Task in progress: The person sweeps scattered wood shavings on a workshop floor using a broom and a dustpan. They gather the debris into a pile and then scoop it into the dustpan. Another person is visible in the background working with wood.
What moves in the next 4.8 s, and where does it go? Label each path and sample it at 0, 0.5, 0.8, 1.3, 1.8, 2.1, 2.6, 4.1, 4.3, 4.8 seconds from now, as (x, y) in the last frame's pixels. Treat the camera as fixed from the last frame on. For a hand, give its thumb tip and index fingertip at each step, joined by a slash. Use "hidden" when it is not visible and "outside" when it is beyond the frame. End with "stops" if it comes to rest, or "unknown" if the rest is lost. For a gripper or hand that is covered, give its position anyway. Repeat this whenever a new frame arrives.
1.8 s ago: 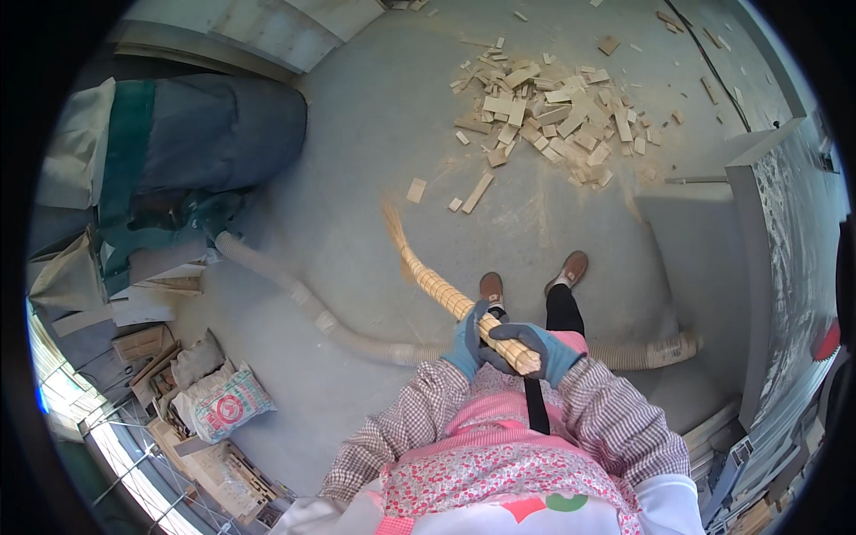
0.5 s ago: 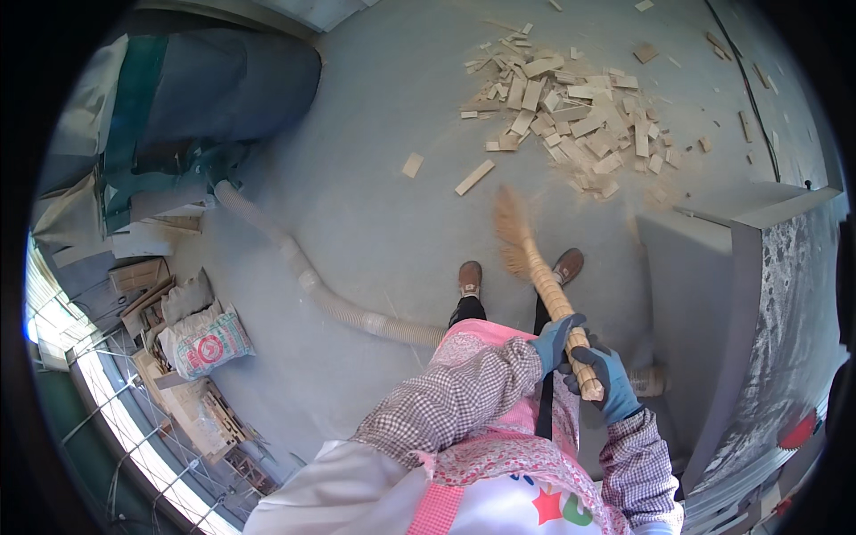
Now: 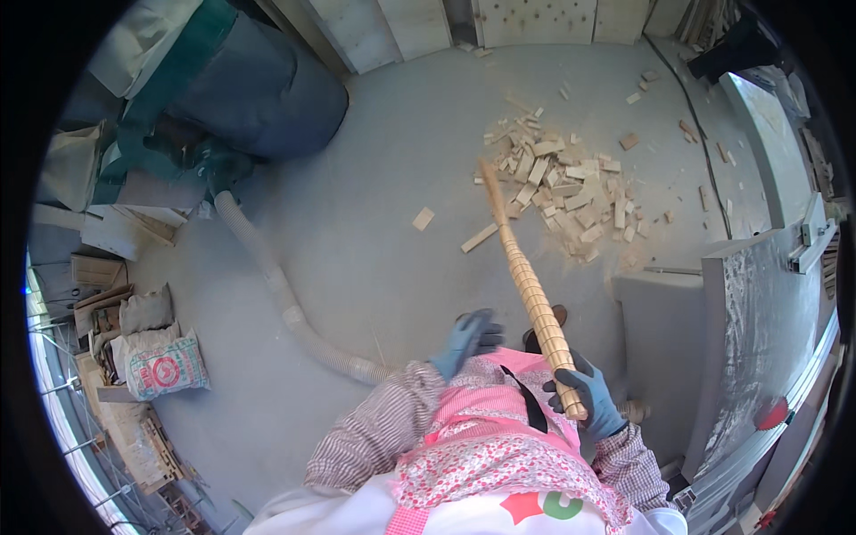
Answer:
straw broom: (519, 267) (513, 202) (558, 161) (564, 107) (418, 186) (520, 138) (521, 125) (466, 79) (401, 68) (436, 35)
small flat wood piece: (423, 218) (423, 218) (423, 218) (423, 218) (420, 198) (464, 144) (472, 93) hidden hidden hidden
left hand: (481, 317)/(490, 316) (378, 326)/(377, 328) (410, 283)/(405, 284) (439, 289)/(437, 294) (372, 334)/(375, 339) (372, 320)/(376, 328) (374, 296)/(380, 305) (374, 246)/(379, 258) (354, 212)/(359, 224) (339, 170)/(343, 184)
right hand: (562, 375)/(560, 355) (587, 310)/(580, 288) (639, 258)/(623, 242) (635, 187)/(624, 178) (468, 198)/(460, 205) (572, 146)/(566, 151) (578, 176)/(575, 181) (525, 114)/(518, 130) (439, 94)/(444, 101) (468, 43)/(471, 56)

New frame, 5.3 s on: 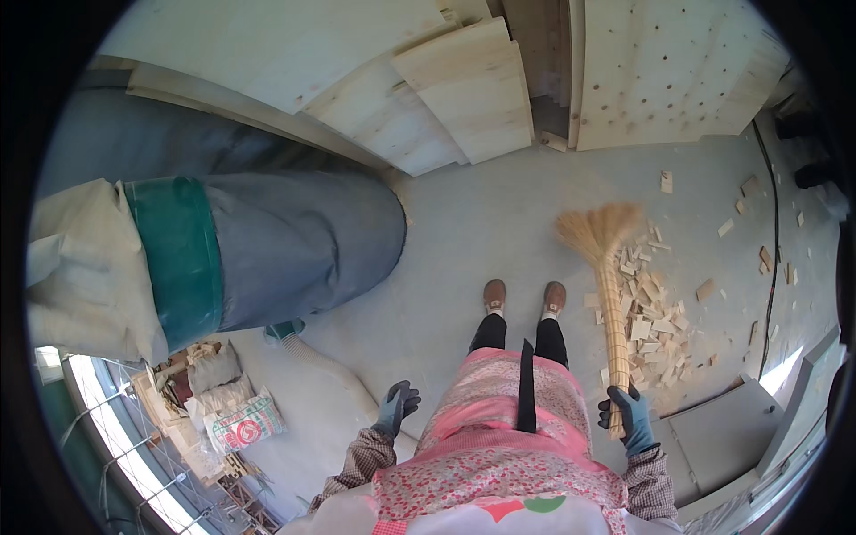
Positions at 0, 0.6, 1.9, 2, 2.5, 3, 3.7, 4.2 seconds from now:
straw broom: (610, 294) (571, 253) (623, 286) (562, 285) (448, 270) (431, 244) (501, 236) (685, 244)
left hand: (407, 387)/(408, 385) (419, 433)/(422, 430) (410, 421)/(415, 418) (409, 417)/(414, 413) (393, 427)/(398, 425) (388, 425)/(394, 423) (375, 408)/(379, 406) (417, 388)/(417, 385)
right hand: (615, 386)/(614, 383) (610, 321)/(606, 324) (644, 357)/(645, 356) (607, 372)/(608, 364) (501, 308)/(508, 295) (480, 264)/(488, 259) (554, 284)/(567, 282) (706, 310)/(711, 315)

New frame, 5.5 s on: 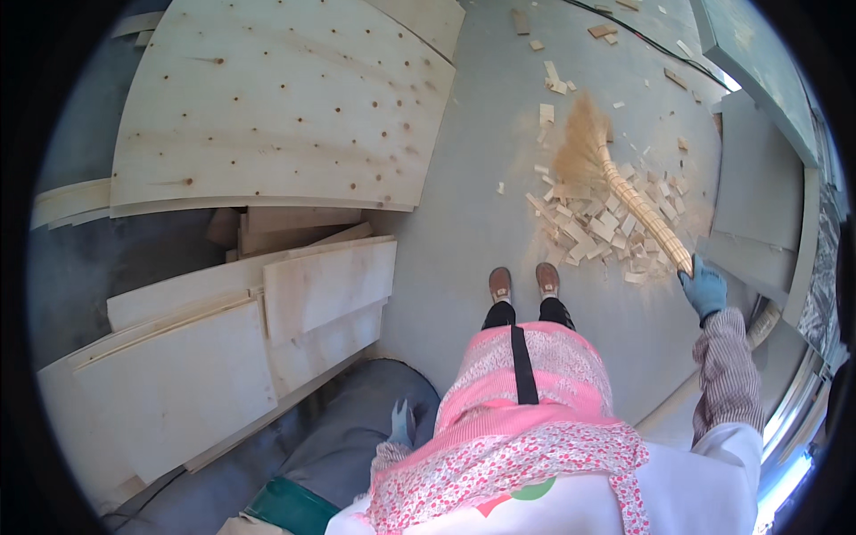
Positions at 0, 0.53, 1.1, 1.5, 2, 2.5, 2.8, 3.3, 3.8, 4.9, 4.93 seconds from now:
straw broom: (625, 191) (647, 336) (639, 366) (611, 372) (554, 390) (601, 405) (622, 400) (658, 395) (745, 455) (776, 402) (775, 401)
left hand: (417, 406)/(416, 398) (420, 291)/(417, 290) (452, 176)/(452, 179) (374, 120)/(373, 125) (627, 45)/(642, 43) (753, 247)/(770, 231) (786, 288)/(801, 264) (761, 211)/(771, 186) (708, 162)/(704, 139) (546, 243)/(542, 228) (527, 246)/(523, 232)
right hand: (681, 274)/(695, 260) (611, 415)/(608, 417) (622, 389)/(612, 390) (600, 402)/(595, 388) (545, 398)/(536, 391) (565, 415)/(560, 417) (578, 433)/(573, 432) (637, 417)/(633, 412) (724, 441)/(721, 445) (747, 406)/(749, 409) (739, 414)/(742, 416)

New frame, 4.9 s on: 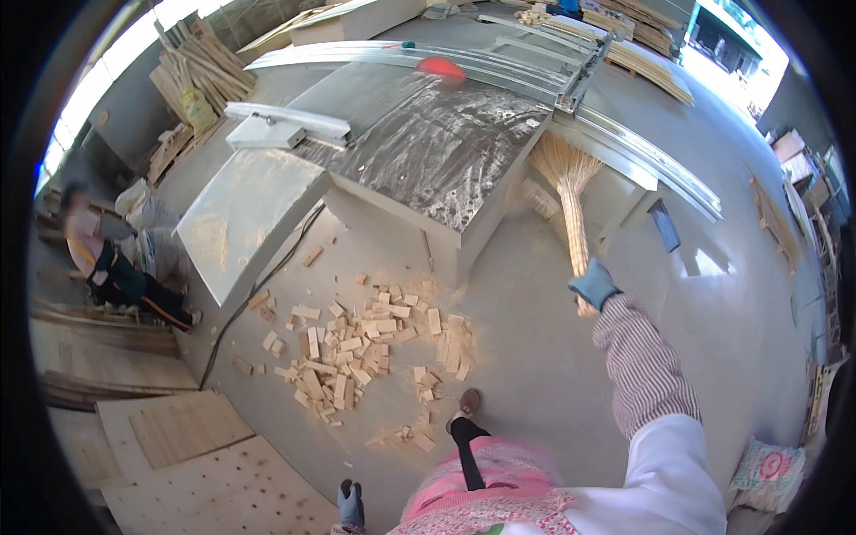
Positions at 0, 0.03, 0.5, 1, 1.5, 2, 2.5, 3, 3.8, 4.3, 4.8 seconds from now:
straw broom: (574, 221) (572, 224) (580, 332) (607, 216) (614, 219) (584, 272) (542, 234) (545, 313) (410, 403) (393, 395) (509, 179)
left hand: (355, 487)/(348, 481) (356, 496)/(350, 492) (383, 517)/(384, 517) (438, 510)/(434, 509) (498, 509)/(494, 509) (500, 498)/(492, 497) outside outside (418, 529)/(419, 527) (410, 504)/(413, 501) (401, 472)/(403, 469)
right hand: (568, 282)/(581, 267) (576, 294)/(588, 277) (599, 372)/(595, 369) (624, 240)/(620, 246) (651, 256)/(643, 250) (630, 308)/(620, 306) (536, 261)/(538, 260) (584, 351)/(575, 335) (472, 407)/(471, 417) (522, 442)/(504, 418) (702, 397)/(684, 323)

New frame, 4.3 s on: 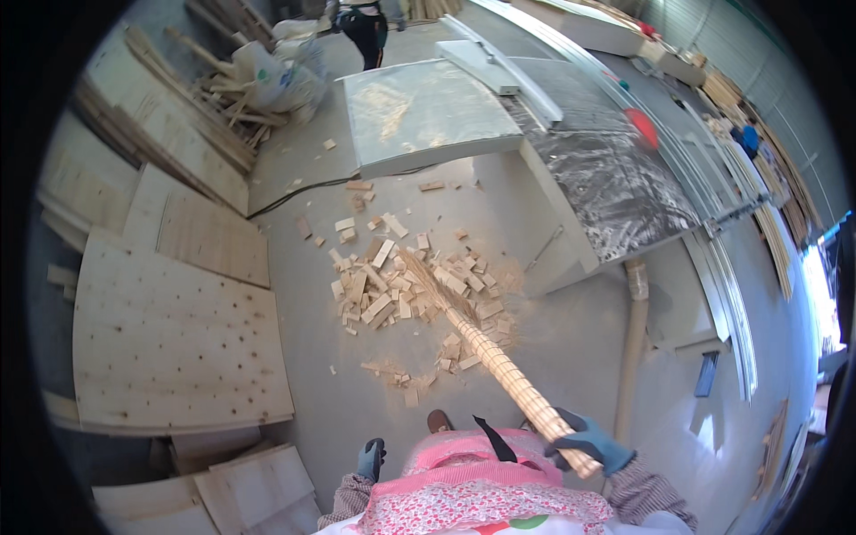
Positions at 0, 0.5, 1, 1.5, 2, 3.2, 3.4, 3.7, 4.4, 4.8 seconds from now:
straw broom: (481, 345) (684, 260) (662, 243) (575, 320) (688, 301) (477, 420) (483, 369) (397, 271) (425, 167) (425, 223)
left hand: (379, 442)/(381, 441) (397, 411)/(397, 409) (398, 492)/(401, 490) (387, 472)/(388, 469) (363, 513)/(366, 509) (331, 503)/(335, 501) (300, 504)/(303, 504) (301, 499)/(306, 495) (284, 482)/(290, 481) (232, 412)/(239, 416)
right hand: (558, 445)/(549, 420) (701, 478)/(711, 429) (628, 311)/(641, 296) (584, 469)/(601, 423) (662, 344)/(660, 349) outside/(488, 509) (449, 522)/(490, 485) (427, 381)/(443, 339) (435, 250)/(445, 243) (400, 353)/(419, 345)

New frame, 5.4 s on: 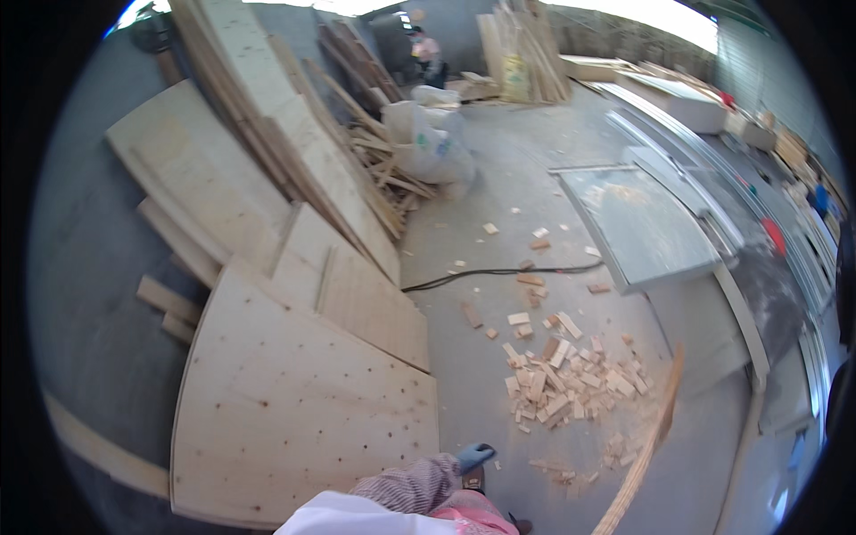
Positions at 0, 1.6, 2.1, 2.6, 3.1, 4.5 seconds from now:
straw broom: (639, 465) (559, 411) (581, 428) (647, 506) (630, 392) (643, 394)
pile of wood scraps: (568, 381) (583, 365) (614, 386) (633, 384) (636, 353) (632, 348)
left hand: (492, 453)/(492, 453) (558, 426)/(556, 432) (577, 451)/(577, 459) (641, 523)/(633, 531) (626, 407)/(627, 417) (643, 416)/(638, 426)
right hand: outside (542, 442)/(541, 444) (561, 499)/(566, 489) outside (627, 429)/(629, 432) (642, 448)/(649, 441)

